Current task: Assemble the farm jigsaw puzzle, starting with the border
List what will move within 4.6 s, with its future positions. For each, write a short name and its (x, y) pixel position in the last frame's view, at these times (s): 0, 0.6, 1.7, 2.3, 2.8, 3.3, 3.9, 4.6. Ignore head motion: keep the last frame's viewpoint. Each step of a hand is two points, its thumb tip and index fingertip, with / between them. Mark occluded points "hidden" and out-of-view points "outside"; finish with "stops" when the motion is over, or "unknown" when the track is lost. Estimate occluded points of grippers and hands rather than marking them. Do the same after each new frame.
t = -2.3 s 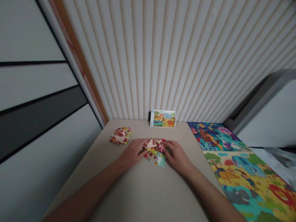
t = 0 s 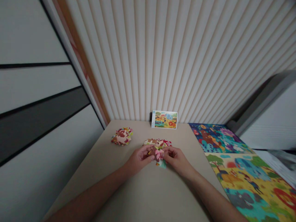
folded puzzle picture leaflet: (164, 120) (164, 120) (164, 120) (164, 120) (164, 119) (160, 128) (154, 138) (157, 136)
pink pig corner piece: (158, 154) (139, 135) (162, 147) (163, 147) (163, 150) stops
cream and green puzzle piece: (151, 152) hidden (150, 150) (148, 146) (146, 146) hidden hidden hidden
left hand: (155, 158)/(156, 149) (139, 138)/(139, 137) (150, 152)/(149, 148) (147, 148)/(146, 143) (142, 146)/(143, 139) (142, 142)/(145, 140) (140, 140)/(142, 143) (138, 140)/(145, 141)
right hand: (161, 154)/(160, 155) (172, 145)/(170, 144) (165, 149)/(163, 147) (165, 149)/(164, 144) (174, 125)/(177, 121) (173, 130)/(173, 131) (168, 141)/(170, 128) (172, 137)/(170, 131)

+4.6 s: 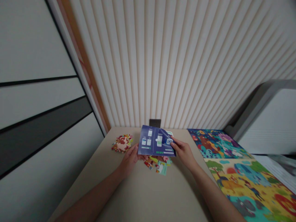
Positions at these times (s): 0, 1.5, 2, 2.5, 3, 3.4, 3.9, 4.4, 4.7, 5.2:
folded puzzle picture leaflet: (157, 142) (156, 154) (176, 131) (171, 130) (155, 139) (154, 138) (162, 133) (162, 124) stops
left hand: (139, 147)/(145, 148) (136, 145)/(137, 139) (140, 154)/(144, 145) (140, 159)/(145, 142) (134, 155)/(141, 144) (136, 147)/(139, 141) (140, 147)/(140, 139) (145, 156)/(151, 152) stops
right hand: (171, 143)/(169, 137) (172, 145)/(171, 133) (195, 133)/(198, 127) (181, 141)/(180, 138) (172, 145)/(171, 140) (172, 145)/(169, 142) (173, 139)/(172, 139) (170, 129)/(171, 130) (173, 131)/(173, 129) (166, 161)/(165, 152)

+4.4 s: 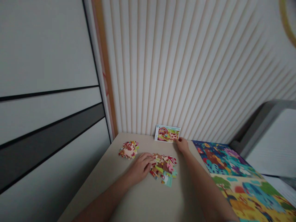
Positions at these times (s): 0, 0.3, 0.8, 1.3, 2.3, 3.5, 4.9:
pink pig corner piece: (168, 167) (168, 167) (168, 167) (159, 193) (148, 217) stops
sky edge piece with small figure: (167, 179) (167, 179) (167, 179) (167, 179) (167, 179) (169, 179) (185, 159)
left hand: (151, 164)/(157, 161) (151, 164)/(157, 161) (151, 166)/(157, 163) (152, 166)/(157, 163) (155, 179)/(158, 163) (154, 177)/(158, 163) (154, 176)/(159, 163)
right hand: (175, 139)/(176, 141) (178, 142)/(179, 139) (171, 172)/(171, 163) (164, 206)/(162, 188) (175, 177)/(172, 168) (168, 188)/(166, 174) (190, 164)/(182, 160)

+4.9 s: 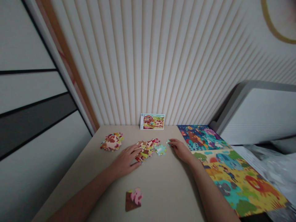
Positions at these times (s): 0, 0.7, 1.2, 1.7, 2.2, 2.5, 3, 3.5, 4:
sky edge piece with red tip: hidden hidden hidden hidden (149, 145) (149, 145) (152, 146) (158, 146) (158, 146)
heap of mixed farm puzzle pieces: (148, 150) (148, 150) (146, 151) (146, 152) (144, 156) (145, 161) stops
left hand: (139, 162)/(144, 150) (139, 163)/(143, 148) (140, 163)/(144, 151) (140, 160)/(144, 149) (142, 166)/(144, 150) (144, 169)/(147, 154) (144, 166)/(148, 153) (143, 164)/(148, 153) (142, 164)/(148, 153)
right hand: (174, 146)/(167, 144) (158, 158)/(157, 149) (157, 154)/(155, 146) (155, 151)/(153, 142) (153, 159)/(152, 145) (153, 160)/(154, 153) (156, 152)/(153, 149) (165, 150)/(159, 146) (160, 149)/(158, 144)

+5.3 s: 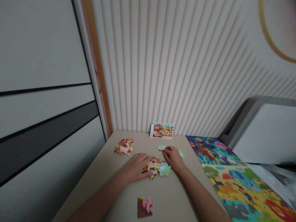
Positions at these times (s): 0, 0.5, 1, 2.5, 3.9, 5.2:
left hand: (152, 174)/(154, 160) (151, 168)/(154, 159) (150, 178)/(156, 161) (151, 175)/(156, 161) (152, 180)/(156, 160) (153, 176)/(163, 172)
right hand: (164, 153)/(162, 151) (166, 156)/(163, 153) (165, 166)/(162, 160) (166, 174)/(166, 164) (171, 167)/(170, 161) (166, 174)/(167, 166)

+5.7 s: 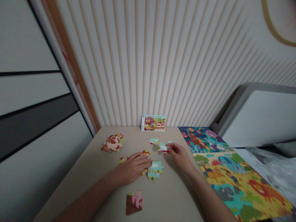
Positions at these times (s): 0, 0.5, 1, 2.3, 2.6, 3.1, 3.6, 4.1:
sky edge piece with barn roof: (163, 148) (149, 160) (141, 143) (142, 141) stops
small stack of mint puzzle pieces: (155, 170) (155, 170) (155, 170) (153, 171) (154, 171) (159, 164) (161, 160) (165, 152)
left hand: (143, 170)/(154, 165) (146, 166)/(148, 154) (139, 146)/(139, 137) (140, 156)/(145, 146) (142, 171)/(147, 156) (142, 178)/(148, 162) (144, 177)/(149, 161) (145, 175)/(152, 163)
right hand: (167, 148)/(166, 147) (156, 157)/(154, 153) (163, 153)/(160, 152) (156, 166)/(154, 152) (152, 184)/(150, 157) (160, 172)/(157, 160) (161, 167)/(162, 160) (162, 158)/(164, 153)

